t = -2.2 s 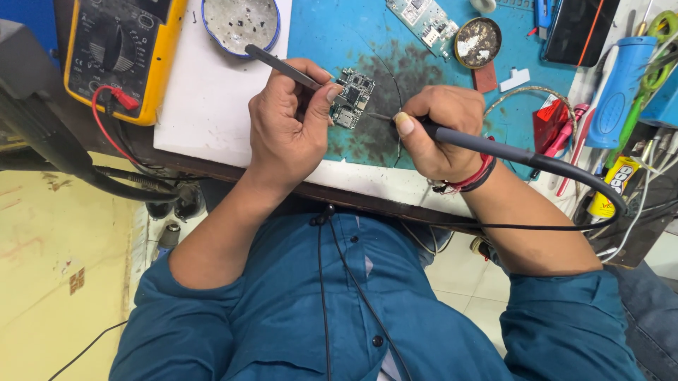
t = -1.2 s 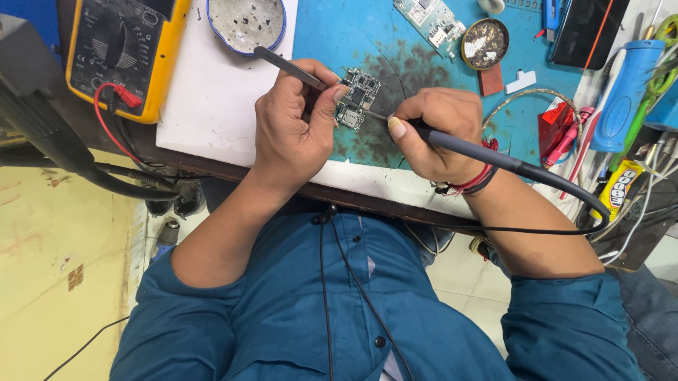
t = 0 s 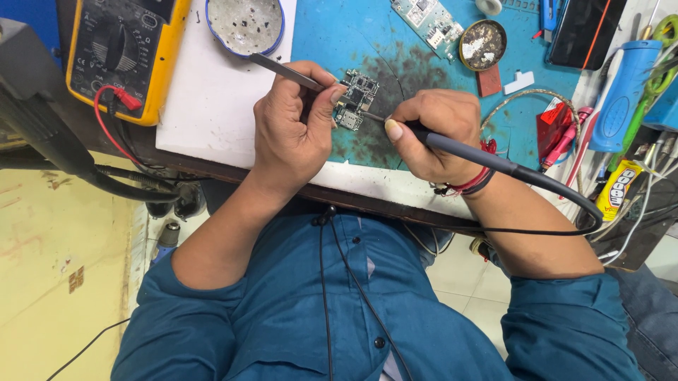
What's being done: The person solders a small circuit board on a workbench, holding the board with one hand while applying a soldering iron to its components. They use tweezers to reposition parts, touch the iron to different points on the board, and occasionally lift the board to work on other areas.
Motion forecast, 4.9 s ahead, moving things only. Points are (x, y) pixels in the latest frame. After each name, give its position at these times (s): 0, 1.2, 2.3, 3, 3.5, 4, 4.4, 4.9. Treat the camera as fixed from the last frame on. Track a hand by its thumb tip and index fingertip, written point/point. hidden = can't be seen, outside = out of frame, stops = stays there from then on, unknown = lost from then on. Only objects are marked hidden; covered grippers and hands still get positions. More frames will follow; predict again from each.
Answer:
grey soldering iron with black cord: (442, 143) (440, 143) (440, 144) (439, 146) (437, 145) (413, 131) (417, 135) (443, 147)
right hand: (389, 123)/(401, 126) (388, 124)/(398, 125) (388, 124)/(400, 123) (386, 126)/(398, 125) (387, 126)/(397, 125) (377, 113)/(381, 84) (375, 121)/(394, 79) (390, 127)/(402, 115)

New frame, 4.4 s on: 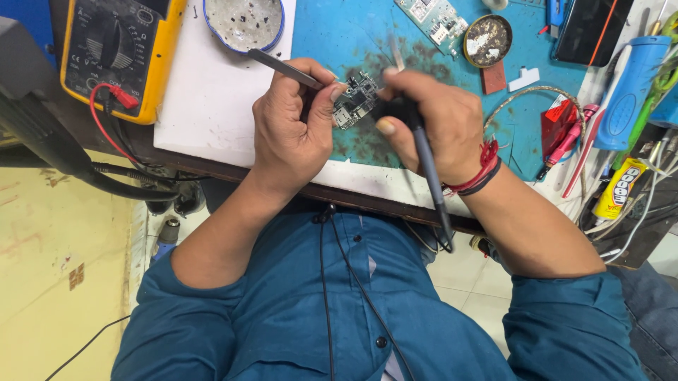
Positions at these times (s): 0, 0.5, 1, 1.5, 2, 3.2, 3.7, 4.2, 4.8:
metal tweezers: (298, 75) (299, 78) (305, 81) (303, 79) (302, 78) (268, 71) (263, 64) (247, 68) (270, 70)
grey soldering iron with black cord: (418, 132) (446, 145) (434, 145) (434, 145) (434, 146) (425, 130) (386, 115) (375, 99) (407, 108)
left hand: (339, 84)/(326, 75) (338, 86)/(327, 78) (341, 88)/(332, 82) (341, 87)/(333, 80) (340, 85)/(332, 80) (307, 76)/(296, 68) (301, 69)/(290, 60) (283, 69)/(270, 60) (309, 74)/(298, 63)
right hand: (376, 118)/(396, 75) (391, 124)/(404, 112) (383, 128)/(394, 122) (385, 127)/(395, 122) (384, 128)/(395, 123) (390, 106)/(392, 89) (378, 116)/(359, 72) (339, 122)/(361, 53) (375, 108)/(387, 54)

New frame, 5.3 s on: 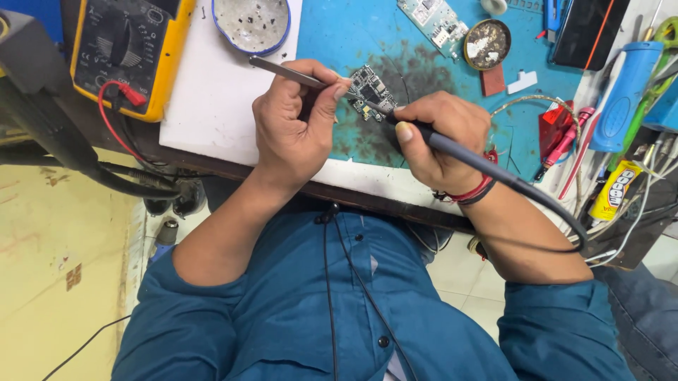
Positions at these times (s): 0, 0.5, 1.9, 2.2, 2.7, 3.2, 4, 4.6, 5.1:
grey soldering iron with black cord: (441, 143) (438, 143) (402, 119) (402, 119) (436, 135) (438, 145) stops
right hand: (402, 122)/(406, 114) (396, 121)/(404, 116) (378, 125)/(384, 82) (390, 114)/(378, 78) (400, 118)/(420, 91) (390, 126)/(400, 119) stops

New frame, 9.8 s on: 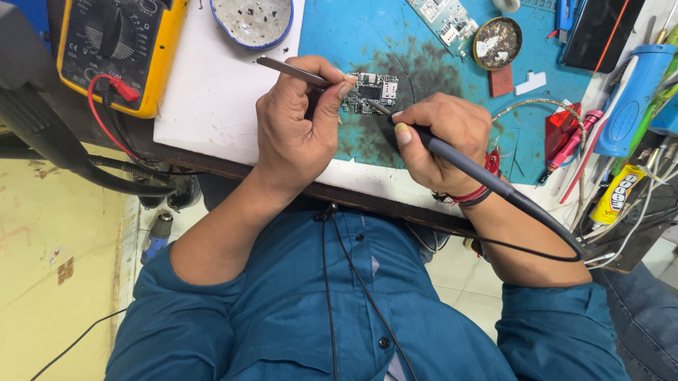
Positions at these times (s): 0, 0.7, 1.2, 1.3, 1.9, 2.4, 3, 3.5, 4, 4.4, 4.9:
grey soldering iron with black cord: (440, 147) (413, 114) (439, 110) (439, 113) (457, 140) (449, 145) stops
left hand: (347, 81)/(339, 77) (347, 79)/(337, 70) (345, 80)/(334, 72) (342, 80)/(332, 69) (340, 80)/(330, 66) (342, 77)/(334, 68) (346, 79)/(338, 70) stops
right hand: (401, 122)/(408, 120) (390, 113)/(395, 80) (405, 100)/(438, 64) (411, 95)/(436, 71) (410, 120)/(418, 106) (406, 123)/(411, 118) (404, 126)/(412, 122) (404, 123)/(413, 119) stops

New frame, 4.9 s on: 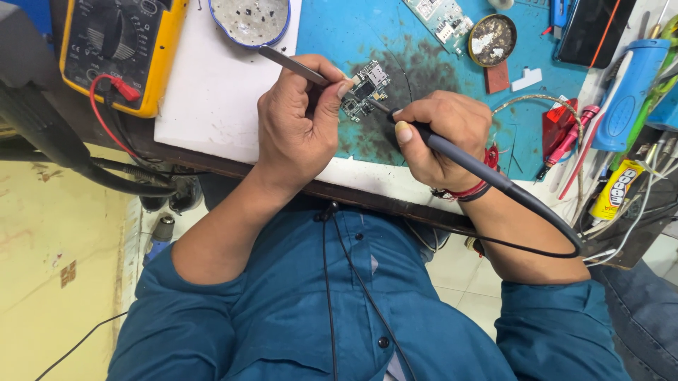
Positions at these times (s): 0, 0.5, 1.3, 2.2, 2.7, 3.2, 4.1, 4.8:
metal tweezers: (306, 73) (308, 73) (308, 74) (309, 74) (305, 111) (282, 85) (316, 99) (316, 99)
grey soldering iron with black cord: (441, 145) (440, 146) (441, 149) (443, 150) (441, 140) (462, 134) (455, 143) (457, 144)
left hand: (345, 80)/(338, 74) (346, 80)/(338, 74) (347, 80)/(339, 76) (347, 82)/(339, 76) (328, 108)/(320, 101) (329, 94)/(326, 81) (355, 103)/(346, 96) (356, 102)/(347, 97)
right hand: (400, 121)/(408, 118) (398, 123)/(405, 119) (398, 125)/(406, 122) (402, 126)/(410, 123) (389, 120)/(412, 100) (408, 110)/(417, 107) (401, 117)/(413, 118) (403, 117)/(415, 118)

